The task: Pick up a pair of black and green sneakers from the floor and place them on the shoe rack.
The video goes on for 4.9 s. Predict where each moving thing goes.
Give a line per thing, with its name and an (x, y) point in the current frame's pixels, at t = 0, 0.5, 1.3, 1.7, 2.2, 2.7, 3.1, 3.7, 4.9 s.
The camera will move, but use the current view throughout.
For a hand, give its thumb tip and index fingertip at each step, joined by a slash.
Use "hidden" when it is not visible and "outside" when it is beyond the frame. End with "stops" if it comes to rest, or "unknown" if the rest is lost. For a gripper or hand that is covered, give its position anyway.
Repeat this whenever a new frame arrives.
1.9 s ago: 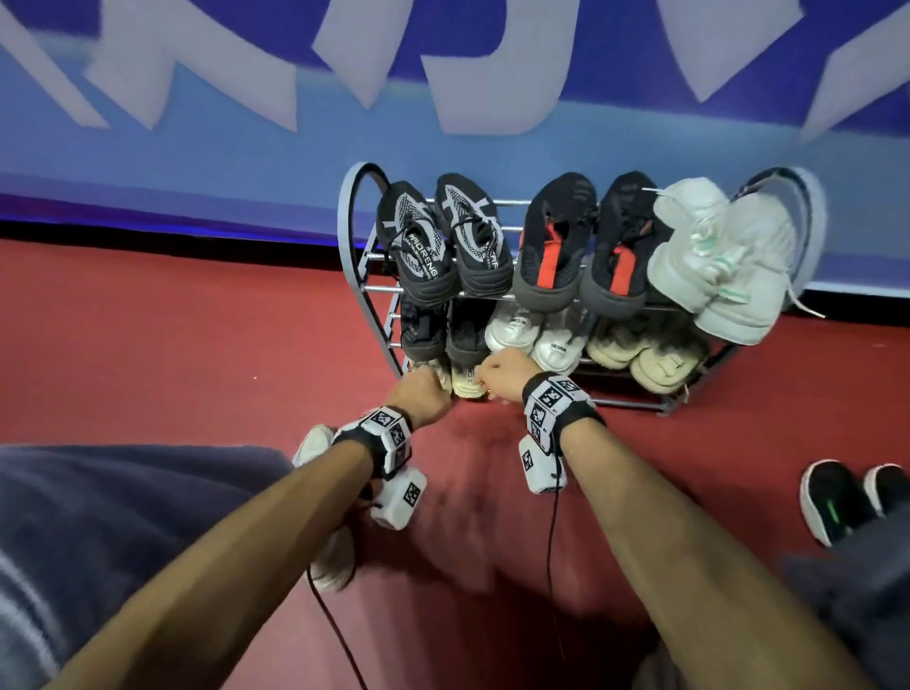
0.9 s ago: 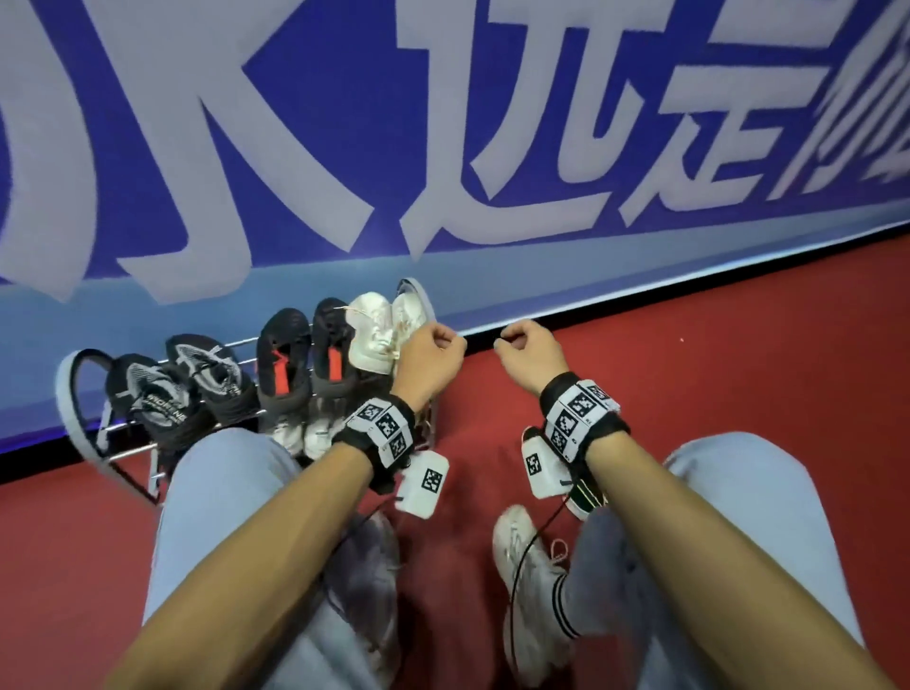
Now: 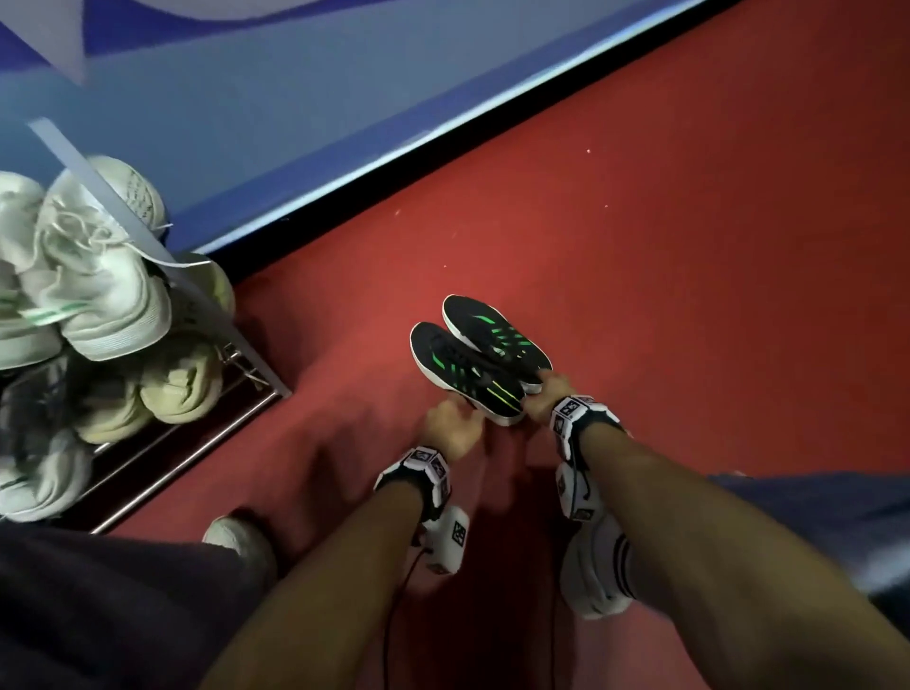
black and green sneaker: (464, 373) (456, 372) (439, 378) (432, 400) (428, 402) (411, 263) hidden outside outside
black and green sneaker: (498, 340) (494, 335) (494, 382) (482, 415) (477, 416) (499, 266) outside outside (70, 656)
left hand: (479, 406)/(474, 412) (447, 432)/(430, 427) (447, 420)/(428, 424) (418, 426)/(415, 433) (416, 438)/(415, 428) (389, 356)/(379, 323) (28, 256)/outside outside outside
right hand: (518, 396)/(528, 382) (481, 388)/(521, 360) (488, 383)/(503, 392) (482, 435)/(495, 436) (471, 449)/(483, 445) (491, 333)/(516, 308) (343, 169)/(358, 49) outside (105, 688)/(94, 665)

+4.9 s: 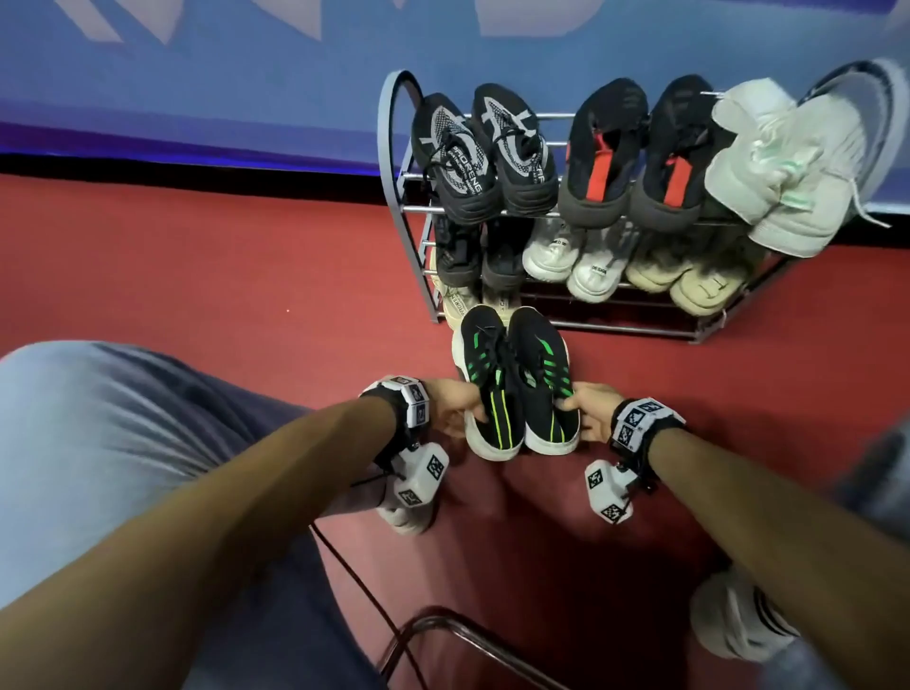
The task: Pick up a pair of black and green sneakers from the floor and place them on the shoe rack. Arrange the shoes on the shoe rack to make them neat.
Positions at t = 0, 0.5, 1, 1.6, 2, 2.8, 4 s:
black and green sneaker: (488, 381) (553, 349) (541, 329) (546, 313) (545, 309) (544, 303) (542, 281)
black and green sneaker: (545, 378) (606, 352) (590, 336) (592, 325) (585, 321) stops
left hand: (478, 425)/(482, 415) (541, 353)/(539, 333) (529, 350)/(525, 340) (544, 330)/(539, 323) (546, 318)/(544, 316) (546, 325)/(538, 327) (474, 72)/(466, 94)
right hand: (553, 410)/(548, 394) (607, 377)/(607, 365) (585, 359)/(592, 343) (588, 344)/(601, 326) (585, 330)/(603, 314) (584, 320)/(597, 321) (518, 120)/(520, 112)

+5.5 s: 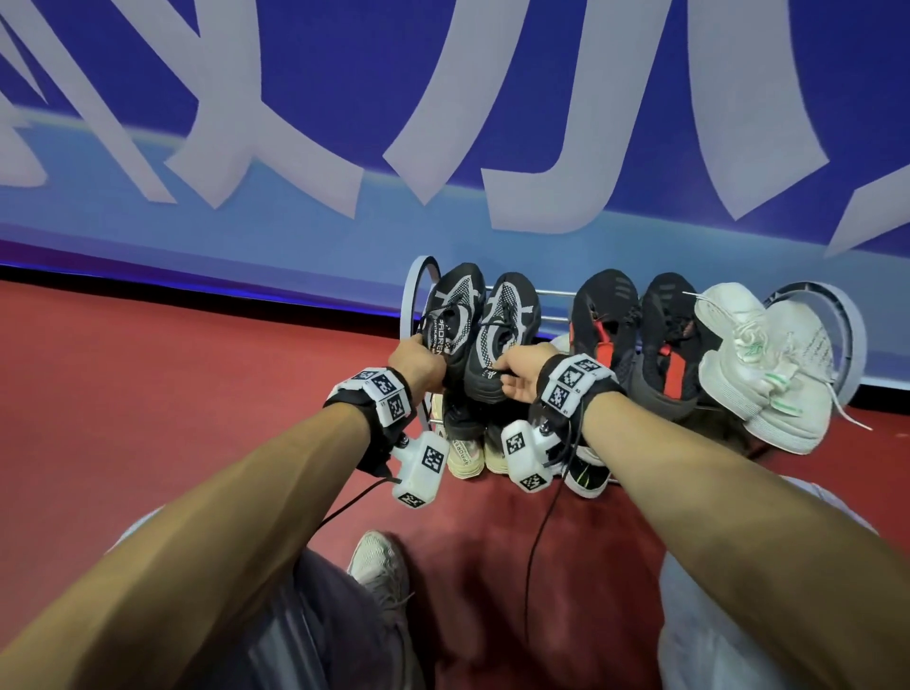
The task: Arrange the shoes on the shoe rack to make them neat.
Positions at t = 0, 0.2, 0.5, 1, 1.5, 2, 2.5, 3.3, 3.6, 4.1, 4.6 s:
black sneaker with red tab: (604, 322) (604, 322) (604, 322) (604, 322) (604, 322) (604, 334) (603, 337) (576, 330) stops
black sneaker with red tab: (668, 343) (668, 343) (668, 343) (668, 343) (668, 343) (672, 330) (672, 327) (678, 332) (656, 327) (648, 329) (651, 336)
left hand: (446, 363)/(445, 351) (445, 365)/(443, 352) (448, 363)/(444, 349) (459, 361)/(426, 347) (560, 319)/(535, 311) (621, 354)/(566, 341) (577, 360)/(579, 373) (551, 347)/(544, 349) (549, 355)/(542, 355) (550, 358)/(542, 359) (556, 358)/(551, 370)
right hand: (498, 367)/(499, 364) (498, 365)/(500, 365) (507, 367)/(502, 365) (503, 365)/(502, 361) (624, 337)/(624, 323) (641, 381)/(677, 379) (637, 391)/(645, 368) (637, 387)/(645, 372) (629, 397)/(606, 367) (610, 384)/(627, 358) (622, 366)/(634, 354)

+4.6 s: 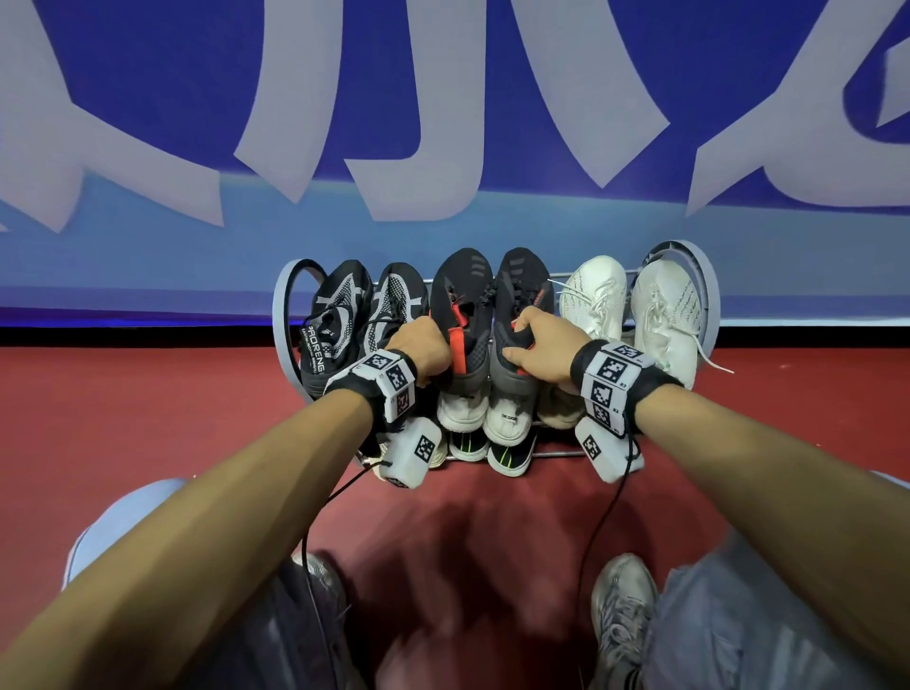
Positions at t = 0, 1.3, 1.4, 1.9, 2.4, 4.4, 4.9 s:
white sneaker with green accents: (593, 302) (608, 316) (606, 317) (601, 316) (600, 328) stops
white sneaker with green accents: (665, 322) (658, 320) (655, 319) (655, 318) (659, 293) (661, 322) (661, 322)
left hand: (441, 349)/(439, 362) (607, 403)/(608, 368) (609, 401)/(609, 366) (610, 405)/(602, 362) (545, 344)/(542, 332) (355, 418)/(354, 434) (348, 424)/(351, 439)
right hand: (506, 347)/(518, 333) (638, 384)/(664, 352) (640, 382)/(670, 341) (635, 386)/(666, 354) (617, 347)/(621, 302) (396, 420)/(404, 418) unknown

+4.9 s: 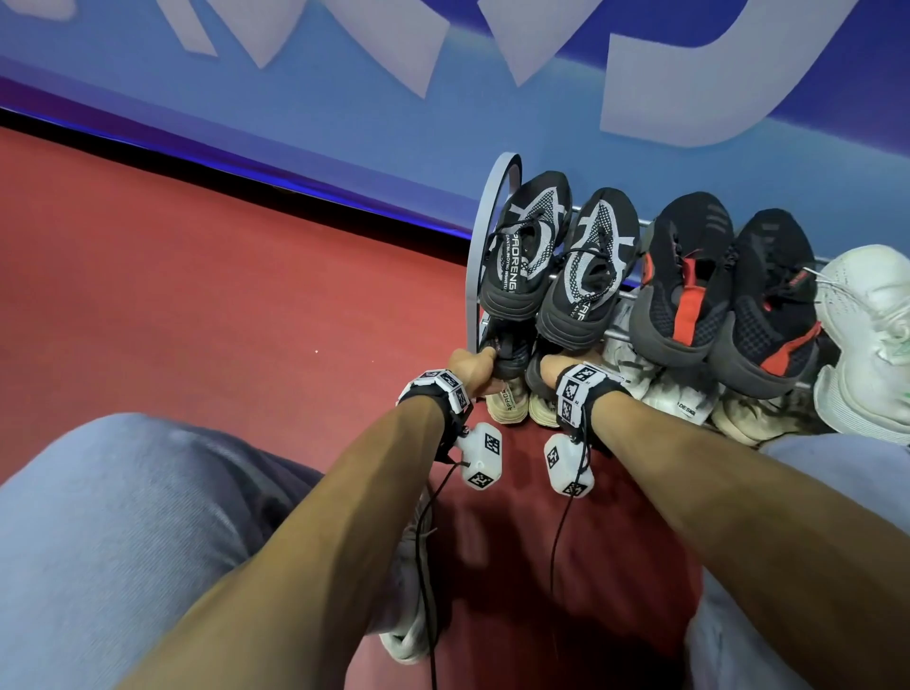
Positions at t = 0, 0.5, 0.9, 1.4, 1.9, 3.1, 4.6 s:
white sneaker with black lettering: (626, 364) (626, 364) (626, 374) (626, 387) stops
white sneaker with black lettering: (681, 396) (681, 396) (678, 400) (674, 406) (674, 407) (670, 406) (660, 402)
left hand: (494, 355)/(493, 372) (499, 358)/(499, 379) (505, 352)/(506, 389) (630, 383)/(611, 379) (650, 369)/(630, 363) (631, 417)/(620, 376) (637, 416)/(612, 376)

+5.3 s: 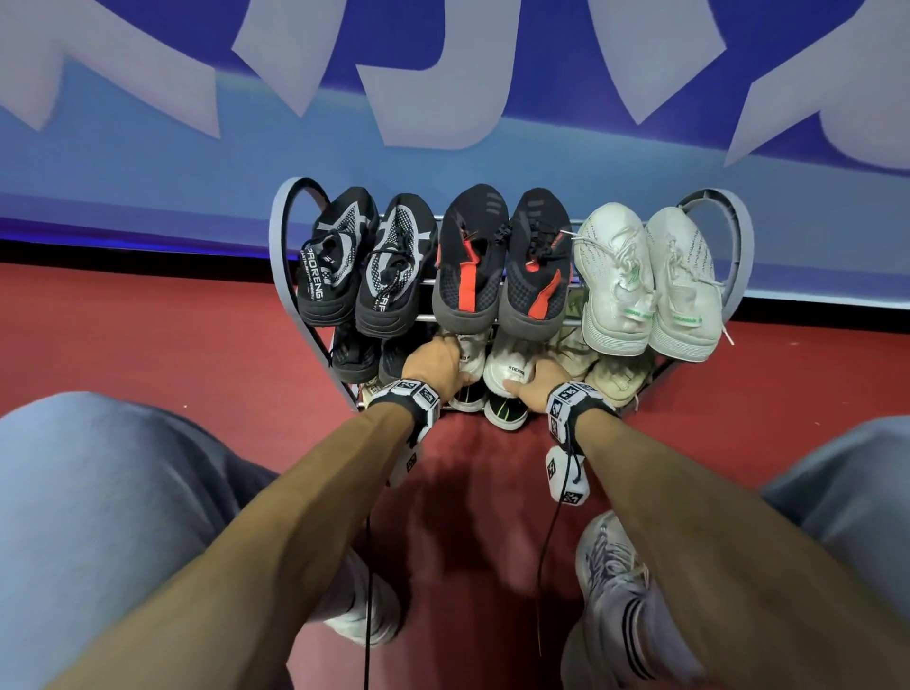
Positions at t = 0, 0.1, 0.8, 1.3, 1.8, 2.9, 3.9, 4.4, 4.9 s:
tan sneaker: (572, 350) (572, 350) (572, 350) (571, 362) (586, 370) (589, 372) (582, 366) stops
left hand: (476, 374)/(448, 346) (477, 374)/(451, 348) (544, 382)/(540, 353) (596, 374)/(577, 351) (596, 380)/(573, 349) (576, 387)/(576, 345) (437, 445)/(420, 449) (384, 414)/(363, 422) (379, 410)/(359, 418)
right hand: (506, 381)/(529, 371) (507, 385)/(529, 369) (624, 397)/(640, 392) (601, 372)/(628, 380) (636, 379)/(648, 384) (637, 376)/(642, 380) (493, 450)/(493, 447) (412, 403)/(440, 387) (409, 405)/(437, 390)

